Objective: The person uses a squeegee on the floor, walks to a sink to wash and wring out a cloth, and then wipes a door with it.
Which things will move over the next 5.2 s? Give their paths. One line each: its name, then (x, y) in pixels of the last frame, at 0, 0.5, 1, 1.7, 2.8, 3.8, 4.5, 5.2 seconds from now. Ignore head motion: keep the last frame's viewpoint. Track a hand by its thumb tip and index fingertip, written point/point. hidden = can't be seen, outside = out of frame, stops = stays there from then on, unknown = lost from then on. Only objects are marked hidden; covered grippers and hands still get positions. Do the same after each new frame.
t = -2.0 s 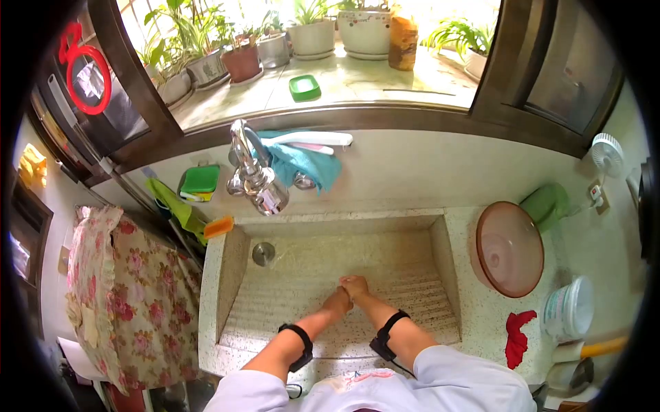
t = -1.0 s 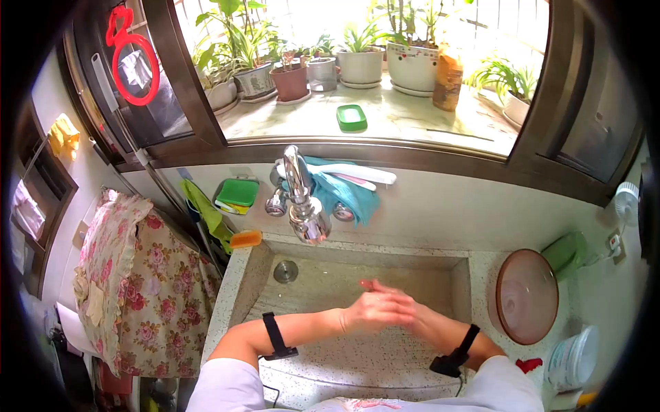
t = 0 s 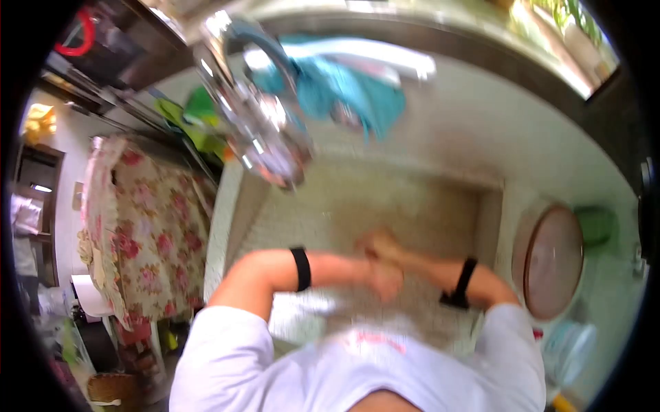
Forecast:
white cloth with a tan stripe: hidden (343, 229) (275, 217) outside outside outside outside outside
left hand: (376, 291)/(375, 287) (320, 200)/(331, 206) (292, 231)/(296, 234) outside outside outside outside outside
right hand: (361, 246)/(358, 249) (362, 206)/(344, 199) (339, 284)/(356, 268) outside outside outside outside outside

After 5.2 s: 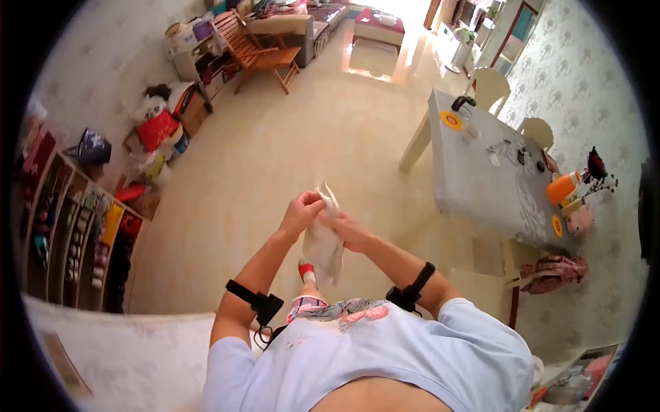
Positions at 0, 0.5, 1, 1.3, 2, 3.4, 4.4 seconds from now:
white cloth with a tan stripe: (324, 237) (348, 81) (377, 34) (397, 22) (440, 24) (508, 48) (549, 79)
left hand: (319, 201)/(319, 202) (339, 66)/(344, 76) (373, 29)/(372, 33) (400, 18)/(400, 20) (431, 15)/(432, 17) (513, 47)/(513, 48) (551, 76)/(551, 80)
right hand: (325, 212)/(317, 217) (359, 71)/(354, 75) (377, 30)/(373, 31) (406, 21)/(403, 22) (457, 27)/(456, 29) (511, 46)/(511, 47) (549, 77)/(549, 78)

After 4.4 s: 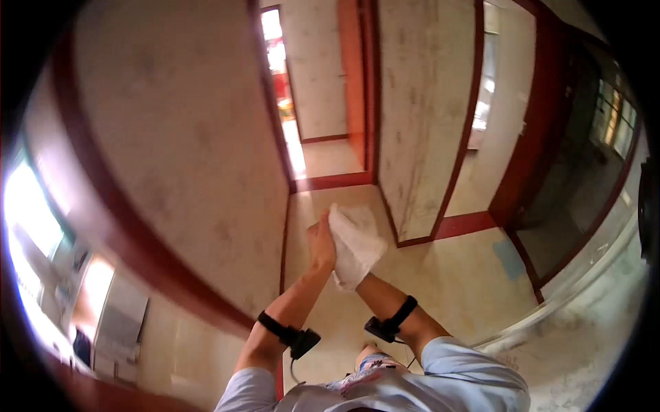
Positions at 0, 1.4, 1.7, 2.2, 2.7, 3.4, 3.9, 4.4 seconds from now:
white cloth with a tan stripe: (354, 245) (321, 96) (326, 90) (308, 88) (260, 94) (215, 110) (198, 123) (197, 125)
left hand: (317, 209)/(328, 213) (334, 87)/(333, 91) (316, 78)/(321, 78) (306, 76)/(306, 76) (251, 98)/(251, 100) (213, 108)/(212, 108) (192, 123)/(191, 123) (173, 141)/(173, 142)
right hand: (319, 229)/(313, 225) (335, 90)/(331, 90) (324, 85)/(320, 86) (308, 82)/(303, 85) (260, 96)/(258, 96) (212, 109)/(210, 110) (196, 122)/(195, 124) (198, 123)/(196, 124)

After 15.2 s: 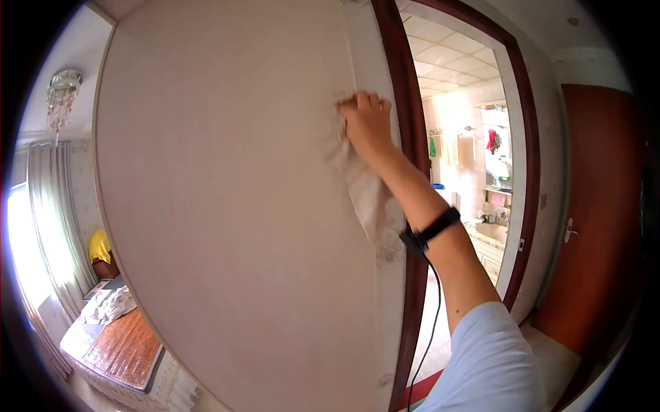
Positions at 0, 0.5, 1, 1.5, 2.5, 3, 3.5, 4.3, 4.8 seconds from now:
white cloth with a tan stripe: hidden hidden (360, 202) (381, 309) (314, 381) (291, 387) (407, 227) (318, 63) (136, 43)

